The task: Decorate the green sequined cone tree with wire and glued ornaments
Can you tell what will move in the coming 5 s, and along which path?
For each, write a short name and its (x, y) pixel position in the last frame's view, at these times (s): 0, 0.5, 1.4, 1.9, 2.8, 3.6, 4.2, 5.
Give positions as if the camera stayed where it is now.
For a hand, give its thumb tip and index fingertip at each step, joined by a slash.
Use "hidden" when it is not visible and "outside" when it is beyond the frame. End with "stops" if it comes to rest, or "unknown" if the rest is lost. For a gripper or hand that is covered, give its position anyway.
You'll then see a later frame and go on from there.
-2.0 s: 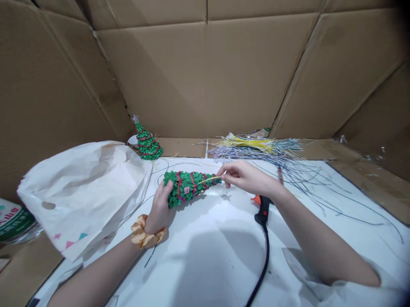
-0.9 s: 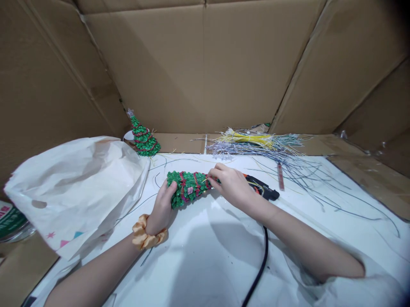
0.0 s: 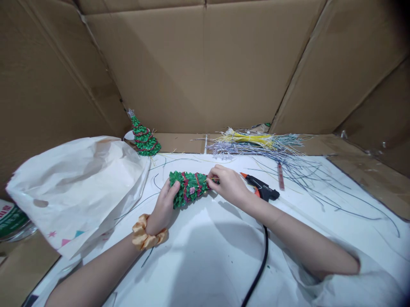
green sequined cone tree: (190, 187) (190, 187) (192, 190) (192, 192) (192, 194) (195, 197) (197, 200) (197, 201)
thin yellow wire: (209, 179) (208, 178) (208, 178) (211, 180) (211, 182) (214, 183) (212, 188) hidden
left hand: (180, 181)/(184, 174) (181, 180)/(188, 175) (188, 188)/(198, 178) (185, 189)/(195, 177) (186, 198)/(199, 183) (184, 202)/(203, 185) (185, 198)/(209, 188) (186, 196)/(205, 190)
right hand: (211, 179)/(210, 183) (211, 181)/(209, 184) (210, 180)/(209, 180) (216, 179)/(214, 179) (218, 180)/(215, 182) (221, 180)/(219, 184) (220, 186)/(219, 189) (222, 186)/(220, 190)

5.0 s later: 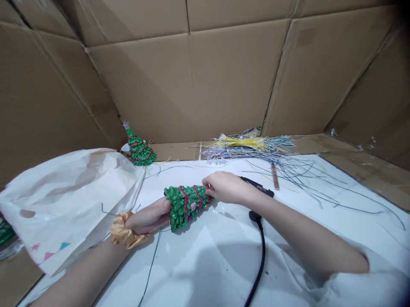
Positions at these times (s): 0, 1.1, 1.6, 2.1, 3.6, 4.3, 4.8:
thin yellow wire: hidden (208, 192) (187, 210) (159, 235) (159, 236) (160, 235) (168, 237)
right hand: (213, 187)/(212, 192) (217, 190)/(214, 195) (213, 191)/(211, 195) (211, 194)/(208, 197) (207, 192)/(205, 191) (213, 196)/(211, 197) (212, 193)/(212, 194)

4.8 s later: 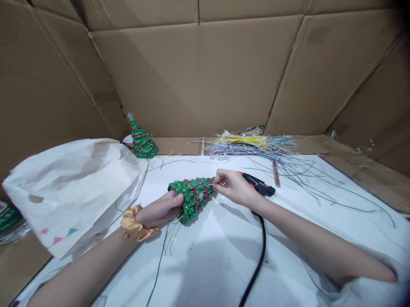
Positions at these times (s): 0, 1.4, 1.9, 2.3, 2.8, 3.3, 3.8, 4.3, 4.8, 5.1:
thin yellow wire: (174, 227) (176, 228) (176, 228) (176, 229) (176, 229) (172, 225) (159, 232) (163, 229) (172, 233) (172, 233)
left hand: (184, 196)/(202, 183) (185, 195)/(202, 187) (185, 196)/(202, 185) (186, 196)/(203, 186) (186, 195)/(204, 186) (186, 196)/(204, 186) (192, 205)/(206, 193) (190, 200)/(203, 184) (187, 198)/(203, 186) (187, 198)/(201, 187)
right hand: (217, 187)/(217, 188) (216, 187)/(214, 190) (217, 187)/(214, 190) (217, 186)/(217, 192) (216, 186)/(214, 189) (213, 182)/(211, 186) stops

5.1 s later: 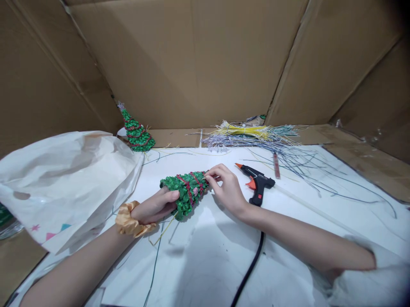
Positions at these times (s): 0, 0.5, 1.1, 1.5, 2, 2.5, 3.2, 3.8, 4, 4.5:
black and orange hot glue gun: (259, 179) (259, 179) (259, 179) (259, 179) (266, 172) (259, 166) (253, 190) (225, 196) stops
thin yellow wire: (167, 228) (164, 231) (168, 231) (173, 229) (179, 228) (183, 229) (181, 232) stops
left hand: (181, 193)/(197, 180) (181, 192)/(198, 181) (183, 191)/(198, 179) (184, 189)/(197, 178) (185, 188)/(197, 179) (190, 198)/(200, 182) stops
right hand: (209, 177)/(205, 180) (207, 178)/(203, 181) (209, 177)/(206, 181) (243, 181)/(242, 184) (259, 186)/(258, 190) (256, 188)/(259, 187) (247, 203)/(248, 199) (238, 203)/(236, 201) stops

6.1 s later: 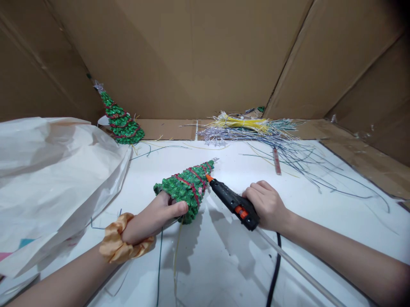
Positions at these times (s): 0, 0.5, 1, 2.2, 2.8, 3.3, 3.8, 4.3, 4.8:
black and orange hot glue gun: (234, 204) (235, 202) (265, 160) (253, 159) (257, 162) (256, 166) (259, 168) stops
thin yellow wire: (177, 242) (177, 242) (176, 240) (172, 239) (168, 238) (159, 238) (162, 244) stops
left hand: (189, 201)/(200, 187) (188, 199)/(201, 182) (185, 199)/(199, 176) (179, 193)/(194, 174) (176, 191)/(193, 175) (178, 191)/(195, 179) (179, 190)/(197, 176) (176, 190)/(195, 172) (174, 196)/(197, 176)
right hand: (244, 202)/(243, 206) (245, 201)/(243, 203) (259, 168)/(257, 182) (249, 178)/(250, 171) (252, 178)/(262, 172) (255, 180)/(253, 174) (213, 174)/(207, 175) (208, 169)/(207, 174) (208, 172)/(204, 176)

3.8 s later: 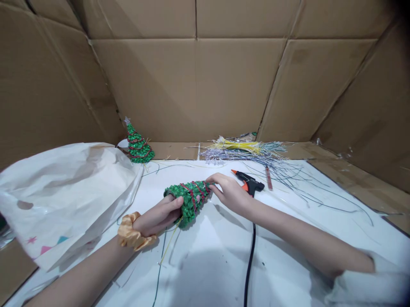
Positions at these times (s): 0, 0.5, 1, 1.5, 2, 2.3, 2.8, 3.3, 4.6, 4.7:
left hand: (185, 197)/(198, 188) (183, 197)/(197, 185) (182, 200)/(199, 188) (181, 203)/(199, 190) (180, 201)/(198, 188) (179, 202)/(198, 191) (178, 203)/(197, 191) (179, 200)/(198, 192) (178, 190)/(183, 191) (176, 188)/(180, 186)
right hand: (212, 187)/(206, 187) (208, 183)/(207, 187) (208, 186)/(205, 189) (208, 187)/(205, 192) (209, 191)/(204, 191) (204, 202)/(203, 191) (202, 202)/(202, 194) (202, 201)/(202, 186) (199, 215)/(200, 194) (200, 211)/(199, 195)

